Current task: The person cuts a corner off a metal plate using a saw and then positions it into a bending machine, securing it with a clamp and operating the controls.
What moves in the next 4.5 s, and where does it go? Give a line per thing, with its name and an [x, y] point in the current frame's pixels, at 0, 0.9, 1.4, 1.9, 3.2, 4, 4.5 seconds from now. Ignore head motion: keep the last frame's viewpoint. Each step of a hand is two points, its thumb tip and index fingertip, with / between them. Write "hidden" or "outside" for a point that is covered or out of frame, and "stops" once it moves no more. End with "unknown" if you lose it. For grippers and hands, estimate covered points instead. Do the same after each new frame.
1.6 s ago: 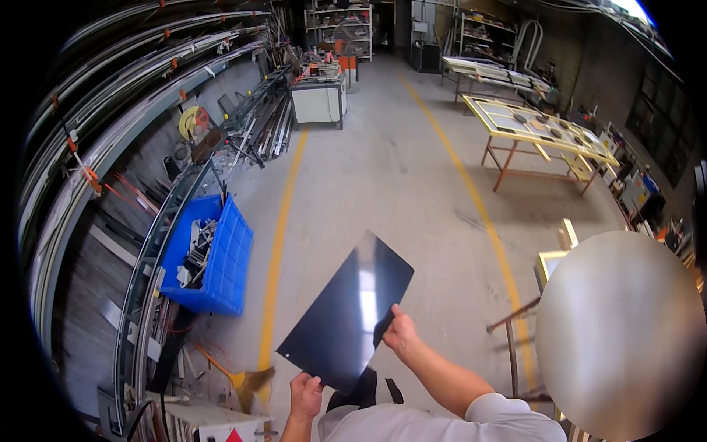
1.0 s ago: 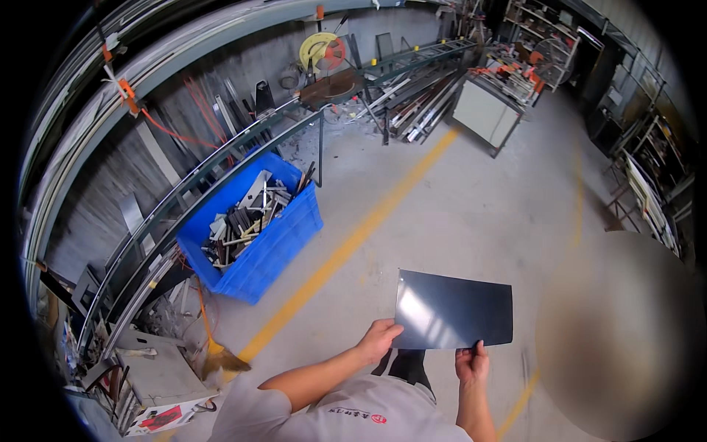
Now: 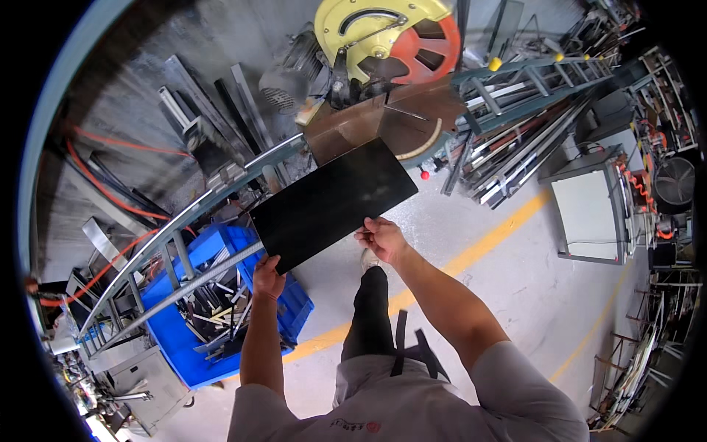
black and silver rectangular metal plate: [333, 204] [385, 142] stops
yellow miter saw with orange blade guard: [387, 39] [309, 16] [385, 47] [368, 52] hidden hidden [416, 80]
left hand: [276, 257]/[276, 248] outside outside [537, 21]/[528, 25] unknown
right hand: [366, 218]/[363, 224] [430, 170]/[417, 186] [405, 185]/[401, 192] [419, 176]/[415, 180] [394, 196]/[389, 199] [418, 185]/[430, 173] [439, 167]/[424, 177]

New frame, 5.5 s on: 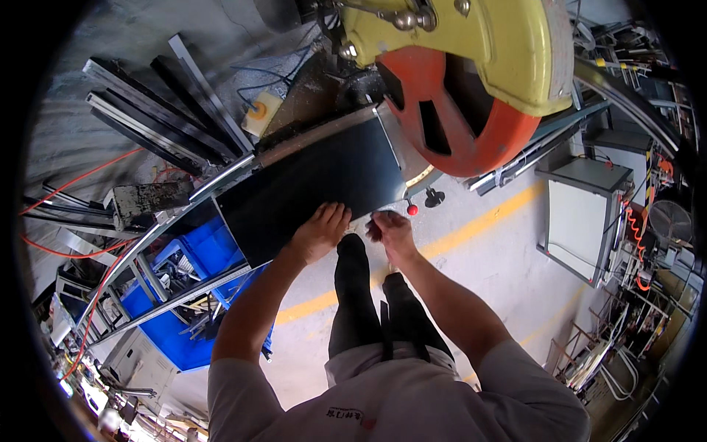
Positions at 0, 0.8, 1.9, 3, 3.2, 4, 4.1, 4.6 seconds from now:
black and silver rectangular metal plate: [309, 188] [318, 180] [321, 181] [310, 183] [315, 187] [487, 367] [460, 349] [316, 205]
left hand: [338, 232]/[346, 212] [334, 219]/[342, 198] [337, 216]/[344, 195] [335, 218]/[343, 197] [335, 222]/[341, 202] [454, 366]/[457, 352] [426, 332]/[415, 303] [225, 236]/[232, 224]
right hand: [377, 213]/[373, 218] [376, 199]/[374, 208] [379, 198]/[378, 209] [378, 201]/[377, 211] [377, 206]/[377, 216] [489, 315]/[491, 309] [460, 312]/[465, 307] [382, 243]/[389, 237]

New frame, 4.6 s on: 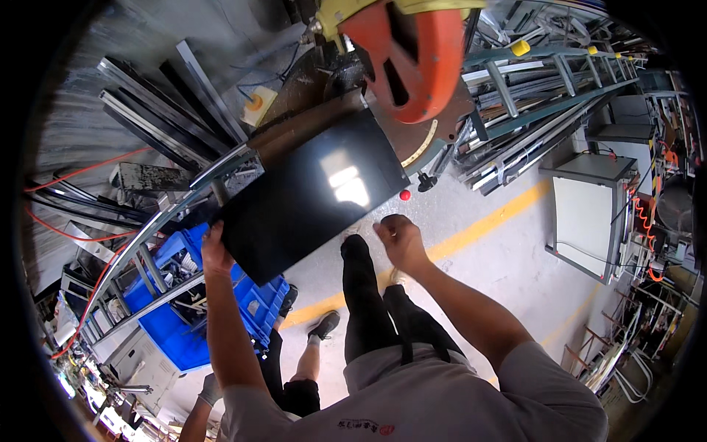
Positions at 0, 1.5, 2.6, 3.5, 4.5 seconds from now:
black and silver rectangular metal plate: [312, 197] [308, 170] [305, 170] [312, 168] [312, 169]
yellow miter saw with orange blade guard: [403, 44] [403, 44] [440, 47] [438, 55] [429, 45]
left hand: [221, 222]/[229, 212] [338, 210]/[329, 173] [339, 209]/[330, 175] [343, 197]/[339, 171] [344, 193]/[343, 170]
right hand: [374, 228]/[381, 223] [365, 186]/[365, 195] outside [443, 0]/outside outside

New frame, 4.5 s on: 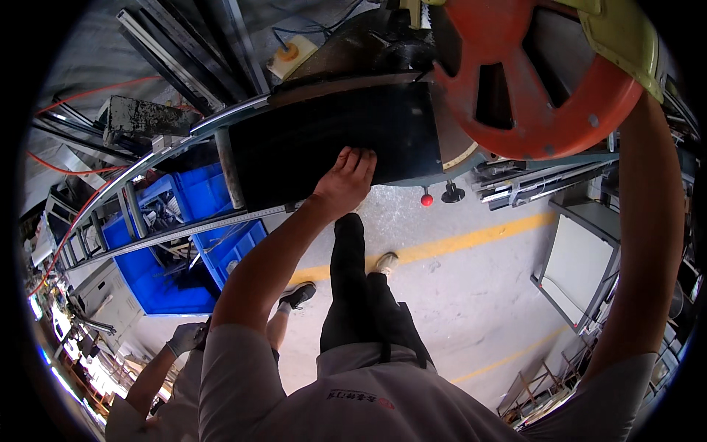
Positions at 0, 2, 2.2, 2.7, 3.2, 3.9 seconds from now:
black and silver rectangular metal plate: [335, 141] [419, 372] [381, 422] outside outside [200, 428]
left hand: [363, 177]/[369, 153] [425, 413]/[422, 408] outside outside outside outside
right hand: [555, 10]/outside [432, 338]/[426, 338] [390, 419]/[393, 415] outside outside [192, 426]/[193, 427]

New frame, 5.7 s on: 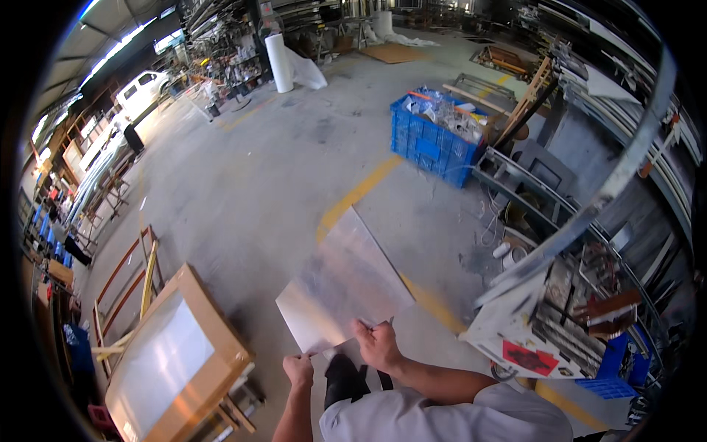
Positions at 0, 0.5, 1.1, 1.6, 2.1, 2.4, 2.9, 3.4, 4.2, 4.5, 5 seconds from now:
black and silver rectangular metal plate: [345, 283] [348, 146] [358, 73] [350, 42] [365, 37] [371, 35] [382, 23] [400, 21] [424, 21] [432, 25] [436, 24]
left hand: [305, 353]/[309, 363] [288, 194]/[290, 199] [293, 128]/[294, 131] [317, 77]/[317, 78] [351, 40]/[355, 43] [358, 37]/[361, 38] [373, 34]/[376, 33] [390, 30]/[393, 30] [415, 27]/[415, 27] [422, 27]/[422, 27] [427, 24]/[428, 25]
right hand: [358, 320]/[364, 332] [351, 150]/[349, 155] [356, 80]/[355, 87] [359, 47]/[354, 41] [367, 41]/[364, 38] [384, 33]/[385, 30] [392, 13]/[391, 14] [409, 11]/[409, 12] [435, 16]/[434, 17] [443, 24]/[443, 24] [447, 24]/[447, 24]

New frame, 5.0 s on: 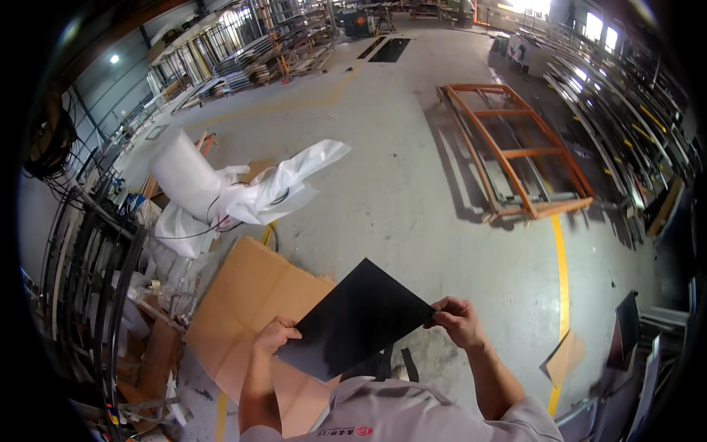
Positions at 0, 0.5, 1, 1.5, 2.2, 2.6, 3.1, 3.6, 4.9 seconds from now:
black and silver rectangular metal plate: [353, 320] [384, 151] [408, 77] [396, 66] [410, 45] [412, 35] [437, 25] [443, 20] [455, 14]
left hand: [299, 334]/[307, 329] [343, 162]/[345, 164] [345, 108]/[354, 110] [366, 84]/[368, 85] [391, 47]/[392, 47] [395, 42]/[397, 44] [417, 29]/[419, 30] [423, 23]/[425, 24] [450, 11]/[452, 11]
right hand: [436, 313]/[432, 310] [443, 144]/[442, 143] [450, 83]/[451, 83] [426, 57]/[427, 56] [442, 48]/[439, 48] [434, 30]/[432, 30] [449, 22]/[449, 23] [453, 17]/[453, 17] [457, 16]/[458, 15]

